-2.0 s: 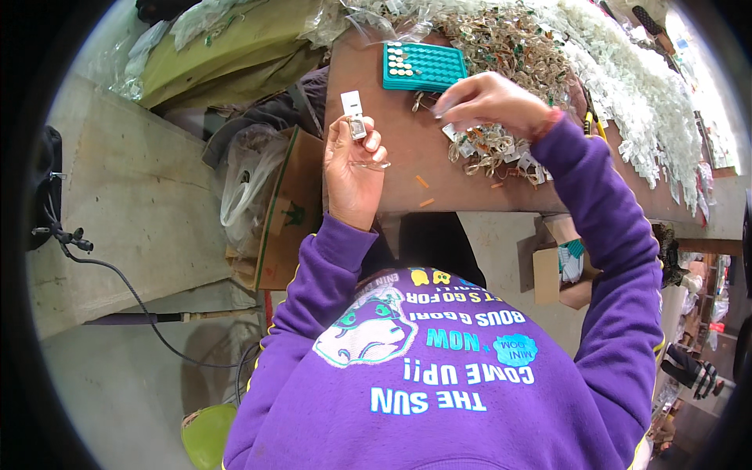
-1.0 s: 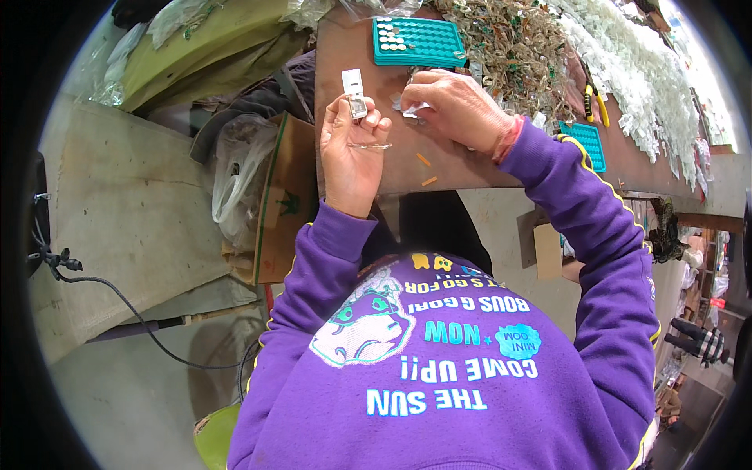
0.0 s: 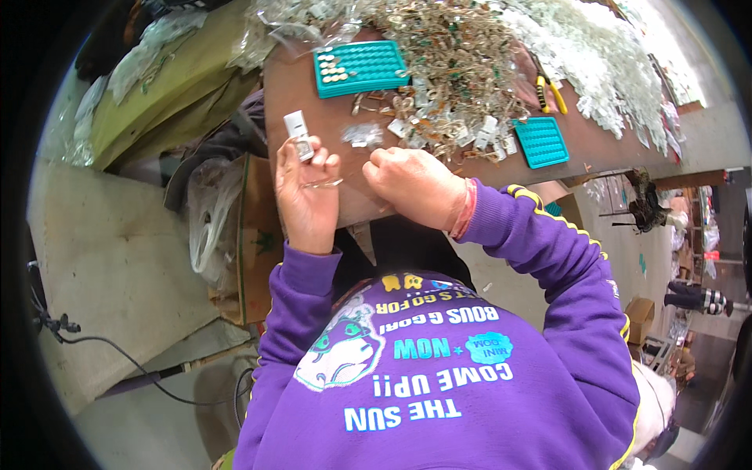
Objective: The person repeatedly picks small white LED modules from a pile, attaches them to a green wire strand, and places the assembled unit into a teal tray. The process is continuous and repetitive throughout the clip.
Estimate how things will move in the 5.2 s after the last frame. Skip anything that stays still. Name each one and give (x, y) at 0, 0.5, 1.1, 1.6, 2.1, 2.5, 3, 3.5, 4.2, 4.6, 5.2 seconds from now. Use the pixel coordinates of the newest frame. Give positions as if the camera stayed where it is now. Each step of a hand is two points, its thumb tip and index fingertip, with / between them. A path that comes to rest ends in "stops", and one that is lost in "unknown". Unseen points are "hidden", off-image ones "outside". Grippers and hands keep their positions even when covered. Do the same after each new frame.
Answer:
white plastic battery case with wire: (300, 136) (305, 136) (325, 120) (326, 114) (323, 76) (317, 78) (316, 80) (324, 75) (347, 71) (350, 83) (321, 81)
left hand: (284, 148)/(293, 140) (289, 147)/(298, 138) (309, 133)/(318, 123) (313, 125)/(322, 116) (311, 89)/(316, 83) (304, 88)/(310, 83) (303, 91)/(310, 84) (310, 86)/(315, 81) (333, 81)/(335, 79) (332, 83)/(336, 80) (308, 91)/(314, 88)
right hand: (392, 186)/(389, 179) (442, 232)/(422, 208) (418, 180)/(412, 171) (379, 115)/(377, 107) (355, 72)/(356, 67) (363, 70)/(361, 66) (337, 47)/(333, 46) (338, 48)/(335, 42) (357, 79)/(347, 71) (351, 77)/(338, 64) (334, 48)/(331, 49)

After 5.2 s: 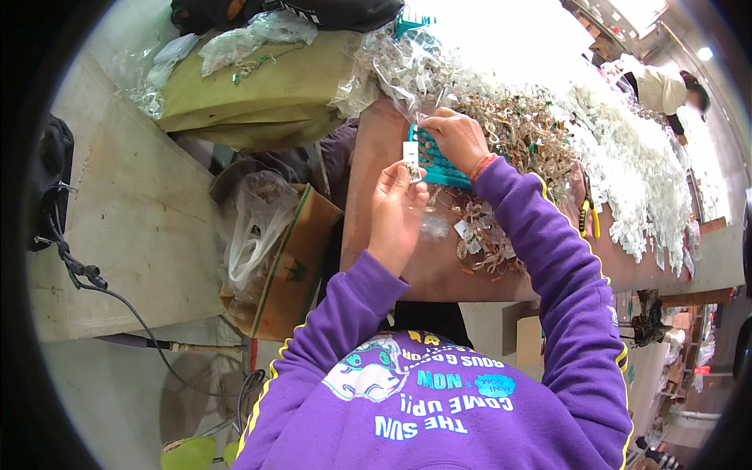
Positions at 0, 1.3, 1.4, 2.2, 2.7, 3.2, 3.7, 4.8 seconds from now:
white plastic battery case with wire: (411, 161) (434, 168) (434, 170) (468, 247) (474, 253) (451, 229) (429, 207) (422, 205)
left hand: (398, 166)/(403, 164) (418, 177)/(424, 172) (418, 177)/(424, 172) (452, 231)/(474, 229) (456, 245)/(474, 241) (468, 261)/(478, 253) (415, 206)/(422, 193) (407, 203)/(414, 192)
right hand: (427, 128)/(423, 126) (446, 197)/(441, 180) (447, 199)/(440, 179) (467, 255)/(473, 232) (471, 265)/(478, 246) (477, 275)/(483, 257) (566, 229)/(570, 218) (575, 194)/(576, 190)

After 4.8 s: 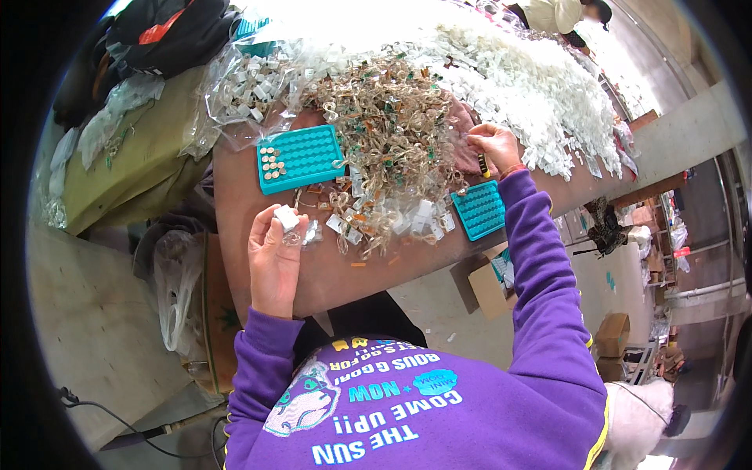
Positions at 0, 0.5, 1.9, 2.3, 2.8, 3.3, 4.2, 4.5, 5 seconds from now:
white plastic battery case with wire: (287, 217) (286, 217) (314, 223) (313, 222) (324, 229) (327, 233) (333, 240) stops
left hand: (269, 222)/(275, 207) (270, 219)/(277, 205) (297, 221)/(310, 207) (291, 220)/(308, 205) (306, 223)/(322, 210) (312, 226)/(327, 215) (325, 233)/(338, 223) (320, 232)/(335, 222) (317, 232)/(332, 222)
right hand: (468, 136)/(468, 132) (478, 144)/(477, 139) (337, 220)/(334, 214) (334, 224)/(330, 218) (335, 222)/(336, 217) (337, 229)/(340, 223) (343, 237)/(344, 234) stops

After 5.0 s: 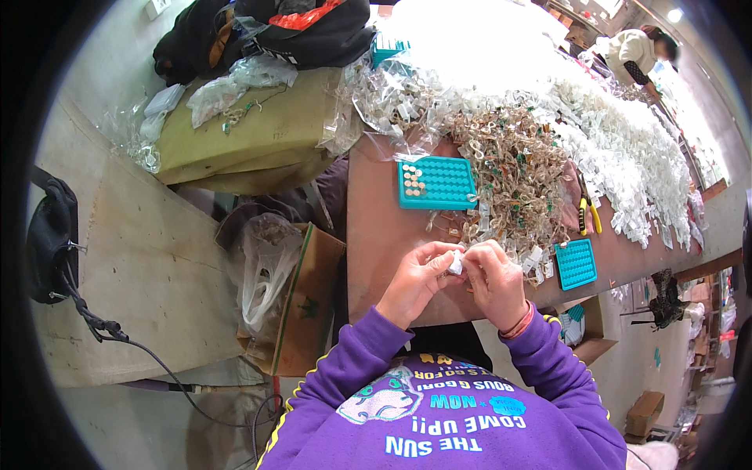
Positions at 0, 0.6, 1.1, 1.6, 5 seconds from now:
left hand: (447, 253)/(459, 247) (446, 255)/(460, 250) (471, 232)/(478, 219) (554, 325)/(588, 286) (269, 412)/(408, 376)
right hand: (466, 263)/(468, 260) (465, 265)/(468, 262) (508, 279)/(512, 271) unknown

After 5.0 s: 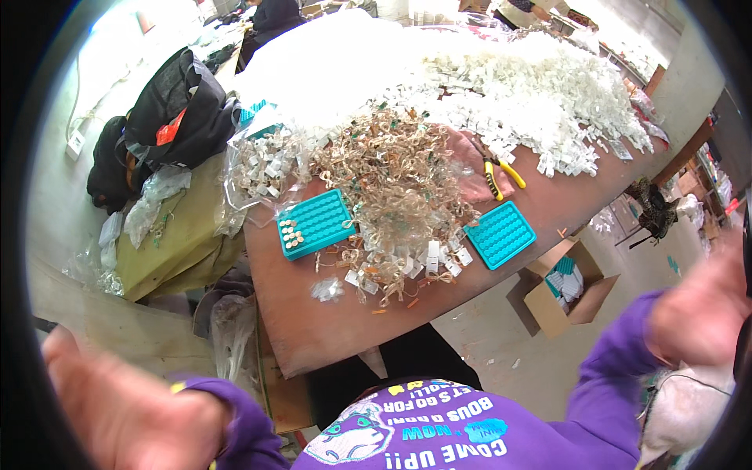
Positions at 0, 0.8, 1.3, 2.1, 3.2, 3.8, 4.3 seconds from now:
white plastic battery case: hidden hidden (423, 212) (377, 255) (333, 298) (343, 304) (365, 315)
LED wire strand with green circuit board: hidden (472, 216) (477, 190) (473, 211) (375, 296) (383, 293) (397, 296)
left hand: (104, 393)/(97, 371) (423, 260)/(424, 258) (418, 227)/(416, 212) (378, 260)/(389, 238) (359, 286)/(364, 277) (372, 294)/(379, 276) (385, 301)/(384, 288)
right hand: (683, 208)/(685, 175) (481, 211)/(477, 210) (485, 182)/(481, 177) (473, 196)/(467, 187) (387, 303)/(386, 286) (388, 296)/(386, 290) (396, 301)/(399, 292)

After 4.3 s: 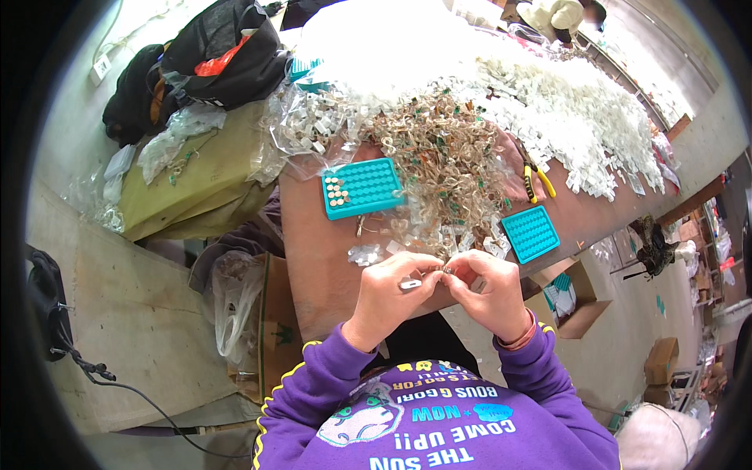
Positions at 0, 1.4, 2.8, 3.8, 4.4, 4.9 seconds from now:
white plastic battery case: (410, 284) (409, 279) (416, 289) (411, 259) (429, 298) (398, 260)
LED wire strand with green circuit board: (447, 270) (446, 282) (455, 288) (433, 300) (435, 344) (423, 318)
left hand: (433, 274)/(435, 260) (434, 274)/(444, 272) (439, 293)/(440, 289) (416, 281)/(405, 267) (428, 306)/(424, 294) (403, 278)/(394, 271)
right hand: (445, 275)/(450, 266) (451, 288)/(453, 280) (470, 260)/(461, 262) (427, 275)/(424, 277) (428, 301)/(435, 295) (413, 290)/(415, 286)

